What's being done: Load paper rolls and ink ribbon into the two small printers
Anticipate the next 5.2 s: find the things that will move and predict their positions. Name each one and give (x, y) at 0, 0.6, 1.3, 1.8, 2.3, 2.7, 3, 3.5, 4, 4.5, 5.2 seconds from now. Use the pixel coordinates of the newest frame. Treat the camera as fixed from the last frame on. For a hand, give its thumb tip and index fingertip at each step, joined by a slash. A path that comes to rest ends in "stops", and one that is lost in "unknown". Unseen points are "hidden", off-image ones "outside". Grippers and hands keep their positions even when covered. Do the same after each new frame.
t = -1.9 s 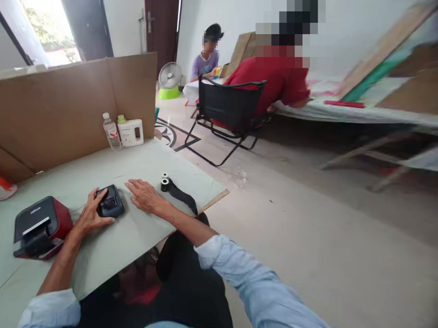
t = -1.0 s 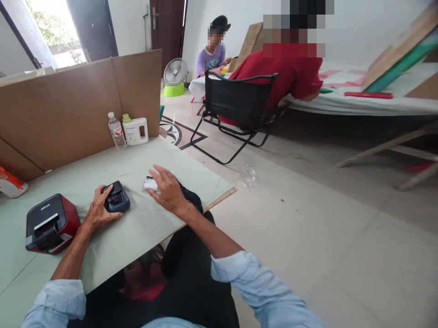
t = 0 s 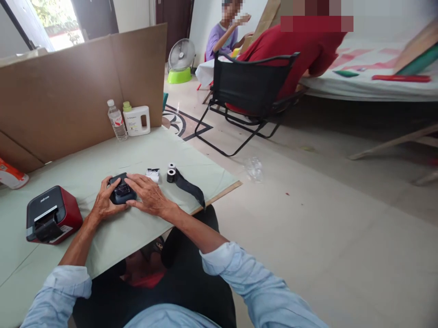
small dark blue printer: (122, 190) (135, 164) (138, 162) (137, 167) stops
red and black printer: (53, 215) (53, 215) (53, 215) (53, 215) (53, 215) (53, 215) (53, 215) (57, 221) (100, 207) stops
left hand: (127, 205)/(121, 179) (140, 176)/(132, 155) (139, 175)/(137, 158) (155, 184)/(160, 180) (152, 189)/(158, 182) (138, 207)/(142, 194) (40, 240)/(6, 232) (65, 240)/(52, 227) (108, 225)/(94, 208) (99, 230)/(84, 211) (95, 229)/(88, 215)
right hand: (127, 201)/(122, 181) (171, 178)/(171, 168) (179, 181)/(176, 173) (183, 176)/(182, 176) (183, 178)/(181, 170) (145, 194)/(141, 186) (101, 227)/(96, 207) (73, 236)/(68, 212) (114, 223)/(110, 205) (115, 224)/(114, 199) (115, 222)/(112, 197)

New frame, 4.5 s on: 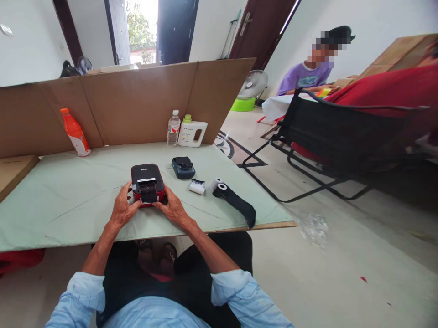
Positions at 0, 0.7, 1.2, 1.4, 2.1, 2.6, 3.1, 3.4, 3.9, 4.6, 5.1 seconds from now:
white-sided roll with black ribbon tail: hidden hidden hidden (147, 187) (147, 187) (146, 178) (145, 170) (146, 167) (149, 165) (150, 167) (154, 162)
left hand: (140, 201)/(133, 181) (138, 198)/(136, 185) (139, 198)/(137, 186) (139, 198)/(137, 187) (133, 176)/(136, 166) (134, 177)/(137, 167) (138, 179)/(143, 169) (144, 177)/(147, 174) (151, 178)/(150, 177) (150, 178)/(149, 177) (153, 173)/(155, 170)
right hand: (153, 202)/(157, 182) (152, 201)/(157, 180) (153, 201)/(158, 180) (153, 201)/(158, 181) (155, 192)/(155, 173) (154, 176)/(147, 177) (149, 164)/(152, 172) (148, 159)/(153, 167) (151, 153)/(155, 161) (150, 160)/(153, 164) (158, 157)/(163, 162)

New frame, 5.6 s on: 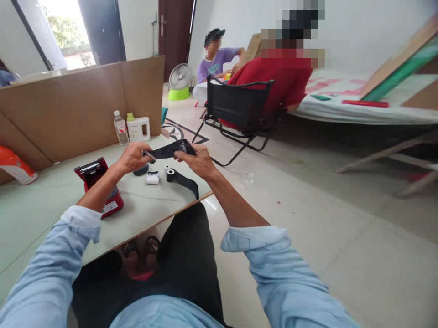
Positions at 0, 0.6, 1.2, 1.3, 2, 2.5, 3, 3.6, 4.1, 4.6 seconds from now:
black ribbon roll with loose tail: (172, 176) (172, 176) (172, 176) (172, 176) (168, 174) (168, 176) (160, 180) (129, 207) (105, 193) (106, 198)
white-sided roll with black ribbon tail: (155, 155) (176, 166) (174, 175) (173, 175) (171, 171) (171, 170) (168, 177) stops
left hand: (149, 157)/(154, 157) (175, 159)/(175, 162) (167, 179)/(175, 171) (165, 180)/(172, 174) (166, 177)/(167, 168) (166, 178)/(170, 171) (161, 183)/(167, 178) (132, 209)/(136, 206) (96, 196)/(100, 191) (94, 198)/(100, 194)
right hand: (173, 153)/(175, 155) (194, 171)/(196, 178) (190, 181)/(184, 181) (189, 184)/(183, 184) (191, 187)/(187, 178) (190, 190)/(188, 178) (194, 193)/(189, 185) (140, 208)/(133, 206) (108, 192)/(103, 194) (109, 193)/(103, 194)

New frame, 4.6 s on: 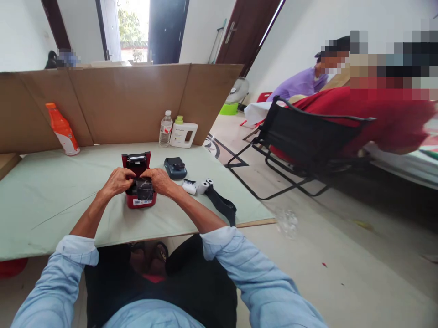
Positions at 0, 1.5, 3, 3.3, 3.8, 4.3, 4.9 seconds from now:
red and black printer: (140, 185) (138, 186) (140, 184) (140, 184) (140, 184) (141, 184) (109, 179)
black ribbon roll with loose tail: (141, 185) (137, 194) hidden hidden hidden hidden hidden
left hand: (131, 181)/(136, 179) (127, 178)/(129, 166) (138, 199)/(132, 180) (137, 199)/(131, 179) (138, 199)/(130, 178) (140, 201)/(130, 179) (110, 195)/(98, 174)
right hand: (145, 181)/(138, 181) (146, 192)/(136, 190) (146, 199)/(147, 177) (146, 198)/(151, 173) (144, 202)/(153, 174) (144, 203)/(152, 177) (113, 199)/(121, 170)

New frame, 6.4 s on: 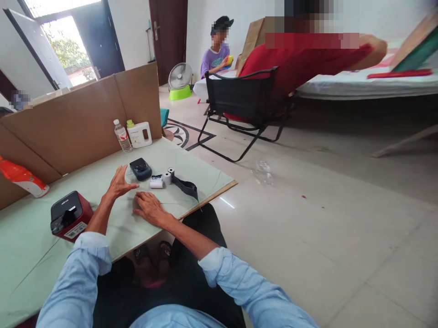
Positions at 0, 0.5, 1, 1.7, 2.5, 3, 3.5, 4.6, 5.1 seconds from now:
small dark blue printer: (140, 169) (144, 168) (136, 168) (125, 202) (124, 206) stops
left hand: (138, 186)/(127, 166) (145, 180)/(139, 157) (138, 181)/(131, 157) (128, 218)/(118, 188) (131, 221)/(115, 202) (133, 240)/(129, 225) (141, 243)/(144, 229) (138, 249)/(147, 234) (72, 269)/(78, 259)
right hand: (134, 211)/(134, 201) (134, 212)/(134, 202) (136, 210)/(134, 199) (134, 202)/(129, 194) (134, 205)/(131, 195) (183, 182)/(182, 174) (219, 170)/(223, 179) (205, 164)/(199, 163) (142, 200)/(137, 195)

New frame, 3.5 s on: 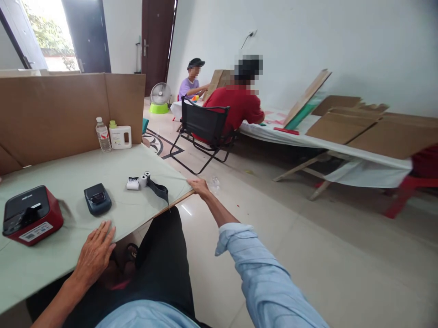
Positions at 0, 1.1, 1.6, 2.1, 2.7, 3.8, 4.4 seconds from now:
red and black printer: (32, 216) (32, 216) (32, 216) (32, 216) (40, 221) (20, 222) (20, 222)
left hand: (112, 244)/(117, 229) (110, 247)/(120, 233) (27, 275)/(35, 264) outside (55, 206)/(29, 197) (18, 217)/outside (40, 247)/(47, 237)
right hand: (186, 179)/(188, 187) (176, 172)/(172, 171) (118, 200)/(113, 195) (120, 206)/(115, 200) (119, 207)/(115, 201) (120, 208)/(115, 201) (118, 200)/(112, 196)

